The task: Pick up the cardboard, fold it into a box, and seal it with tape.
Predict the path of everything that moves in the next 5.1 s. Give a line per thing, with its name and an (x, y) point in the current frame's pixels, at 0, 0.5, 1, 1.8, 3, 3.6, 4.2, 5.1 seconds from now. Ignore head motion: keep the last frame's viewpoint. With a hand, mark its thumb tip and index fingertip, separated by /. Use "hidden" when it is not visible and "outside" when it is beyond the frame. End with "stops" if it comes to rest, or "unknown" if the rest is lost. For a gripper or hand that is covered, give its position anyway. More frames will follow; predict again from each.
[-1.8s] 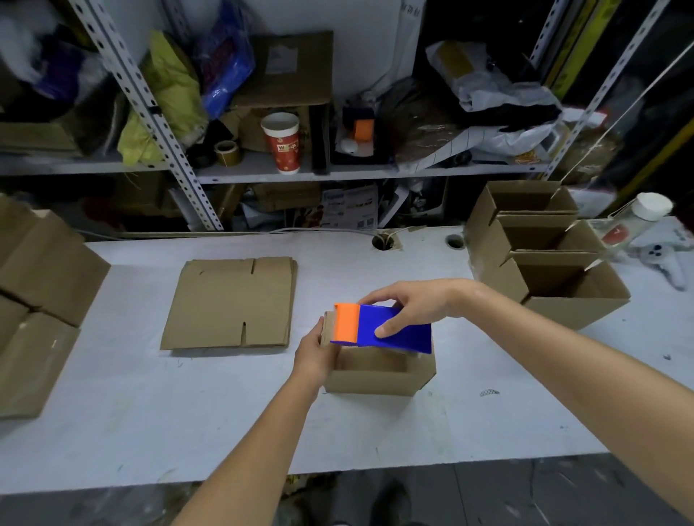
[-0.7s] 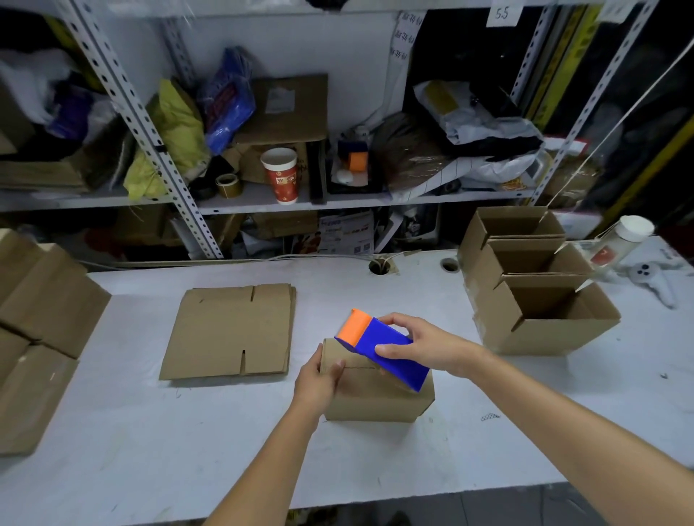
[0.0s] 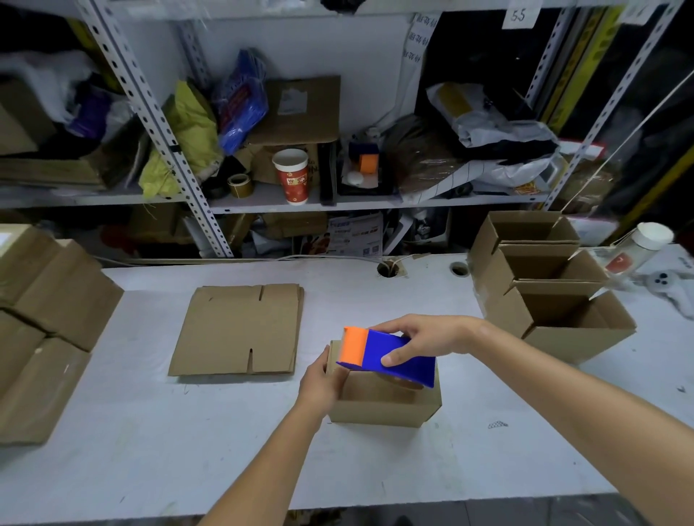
blue and orange tape dispenser: (387, 356) (387, 361) (388, 360) (387, 360) (389, 360) (389, 361) (404, 368) (398, 368)
left hand: (348, 355)/(347, 343) (323, 345)/(319, 335) (337, 342)/(346, 348) (347, 324)/(358, 344) (350, 331)/(369, 346) (366, 350)/(375, 351) (305, 356)/(313, 355) (307, 376)/(306, 373)
right hand: (380, 361)/(366, 336) (381, 363)/(365, 338) (385, 365)/(370, 341) (382, 364)/(367, 339) (386, 364)/(371, 338) (390, 367)/(372, 339) (393, 375)/(380, 347) (384, 374)/(375, 348)

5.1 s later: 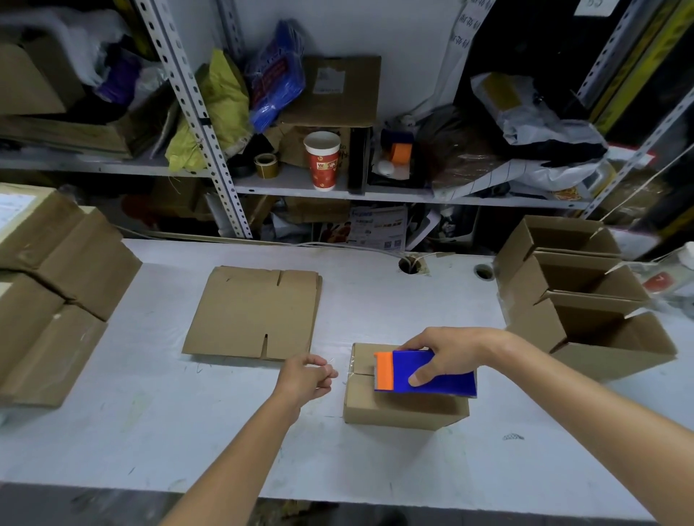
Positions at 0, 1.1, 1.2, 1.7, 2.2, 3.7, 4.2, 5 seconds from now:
small brown cardboard box: (401, 399) (408, 397) (412, 394) (414, 391) (412, 390) (368, 376) (370, 383) (370, 383)
blue and orange tape dispenser: (424, 373) (472, 384) (513, 387) (579, 409) (522, 408) (467, 372) (419, 360) (469, 349)
left hand: (326, 370)/(324, 367) (367, 362)/(375, 363) (368, 362)/(377, 365) (368, 363)/(379, 369) (368, 366)/(379, 370) (359, 373)/(348, 340) (376, 331)/(360, 316) (328, 313)/(331, 310)
right hand: (409, 379)/(399, 349) (455, 385)/(443, 353) (496, 392)/(481, 358) (560, 413)/(545, 383) (505, 411)/(493, 377) (454, 372)/(452, 336) (412, 364)/(402, 325) (457, 352)/(443, 313)

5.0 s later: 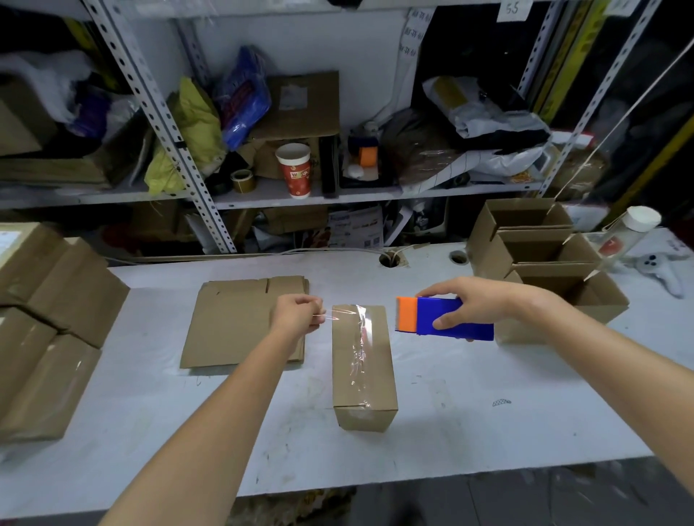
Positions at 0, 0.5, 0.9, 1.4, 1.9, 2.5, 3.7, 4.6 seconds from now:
small brown cardboard box: (363, 367) (363, 367) (363, 367) (363, 367) (363, 370) (356, 369) (349, 336) (348, 294)
blue and orange tape dispenser: (444, 318) (430, 310) (423, 303) (421, 304) (421, 303) (456, 315) (429, 375) (429, 375)
left hand: (315, 306)/(318, 303) (316, 307)/(312, 297) (310, 303)/(308, 296) (312, 308)/(313, 301) (328, 310)/(330, 300) (342, 318)/(341, 309) (342, 298)/(341, 282) (342, 277)/(334, 264)
right hand: (433, 322)/(419, 291) (421, 316)/(411, 290) (413, 311)/(404, 287) (412, 310)/(403, 288) (410, 309)/(402, 288) (443, 317)/(434, 297) (402, 313)/(410, 305) (363, 271)/(365, 256)

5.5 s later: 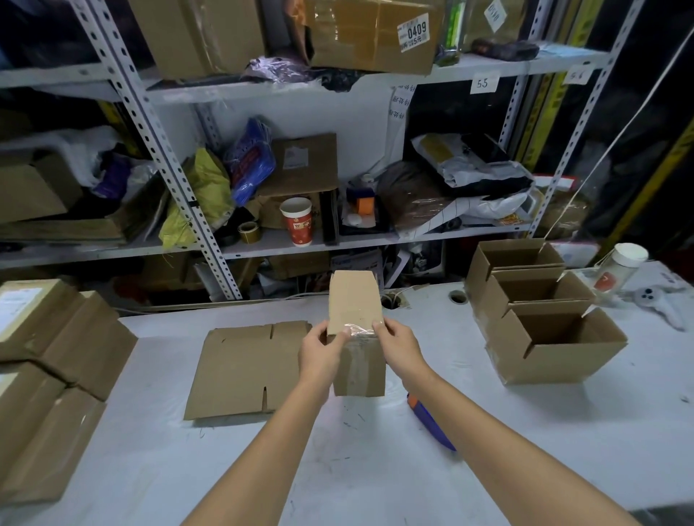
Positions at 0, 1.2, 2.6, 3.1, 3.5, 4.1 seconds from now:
small brown cardboard box: (357, 333) (347, 338) (372, 364) (365, 402) stops
blue and orange tape dispenser: (430, 423) (430, 423) (430, 423) (430, 423) (425, 403) (415, 350)
left hand: (346, 327)/(343, 321) (343, 327)/(325, 309) (347, 350)/(330, 335) (351, 395)/(340, 369) (352, 398)/(340, 372) (365, 339)/(347, 315)
right hand: (376, 321)/(364, 320) (352, 348)/(355, 309) (372, 354)/(376, 339) (373, 388)/(371, 372) (422, 418)/(437, 392) (436, 353)/(418, 326)

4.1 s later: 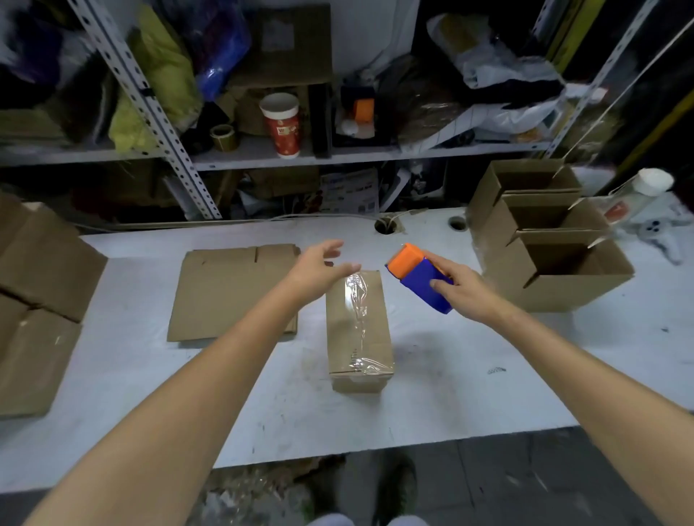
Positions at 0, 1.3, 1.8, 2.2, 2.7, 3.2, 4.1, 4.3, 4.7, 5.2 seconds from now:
small brown cardboard box: (359, 330) (359, 330) (359, 330) (359, 330) (360, 330) (365, 325) (350, 303) (344, 284) (344, 278) (338, 264)
blue and orange tape dispenser: (421, 279) (450, 259) (451, 253) (445, 257) (429, 270) (411, 269) (442, 346) stops
left hand: (362, 265)/(342, 238) (297, 258)/(285, 252) (305, 261)/(308, 258) (303, 275)/(311, 275) (343, 270)/(346, 289) (346, 275)/(347, 285) (329, 251)/(335, 250) (332, 244)/(307, 226) (317, 242)/(325, 251) (328, 250)/(321, 237)
right hand: (438, 282)/(420, 252) (432, 273)/(424, 244) (433, 270)/(427, 243) (426, 277)/(421, 250) (410, 286)/(408, 267) (405, 280)/(409, 268) (385, 261)/(387, 247) (349, 251)/(352, 230) (348, 263)/(358, 227) (352, 248)/(348, 237)

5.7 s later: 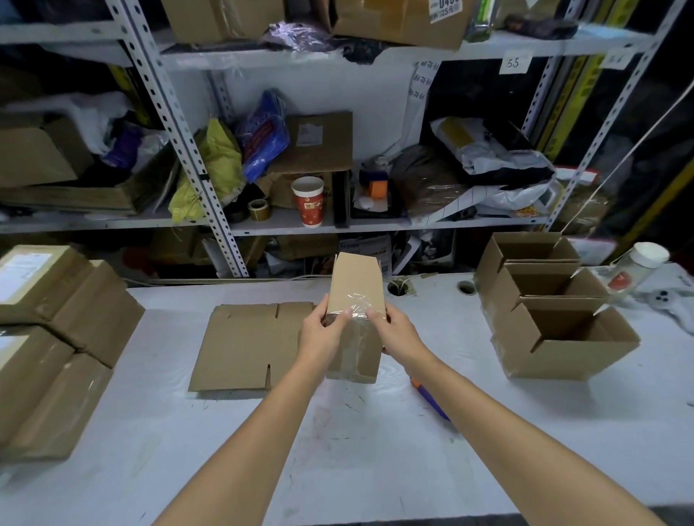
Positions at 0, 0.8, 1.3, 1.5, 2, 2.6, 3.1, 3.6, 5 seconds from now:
small brown cardboard box: (355, 317) (352, 320) (355, 333) (359, 327) (348, 317) (346, 304) (361, 321) (377, 347) (623, 389)
left hand: (350, 308)/(337, 293) (348, 313)/(336, 297) (358, 302)/(331, 286) (340, 299)/(309, 287) (317, 328)/(297, 299) (315, 285)/(292, 295) (323, 320)/(304, 298) (340, 337)/(316, 318) (603, 388)/(557, 354)
right hand: (371, 307)/(364, 302) (367, 314)/(363, 302) (357, 321)/(361, 295) (388, 300)/(397, 289) (404, 288)/(404, 307) (382, 310)/(387, 293) (387, 303)/(392, 291) (405, 341)/(416, 308) (668, 385)/(639, 352)

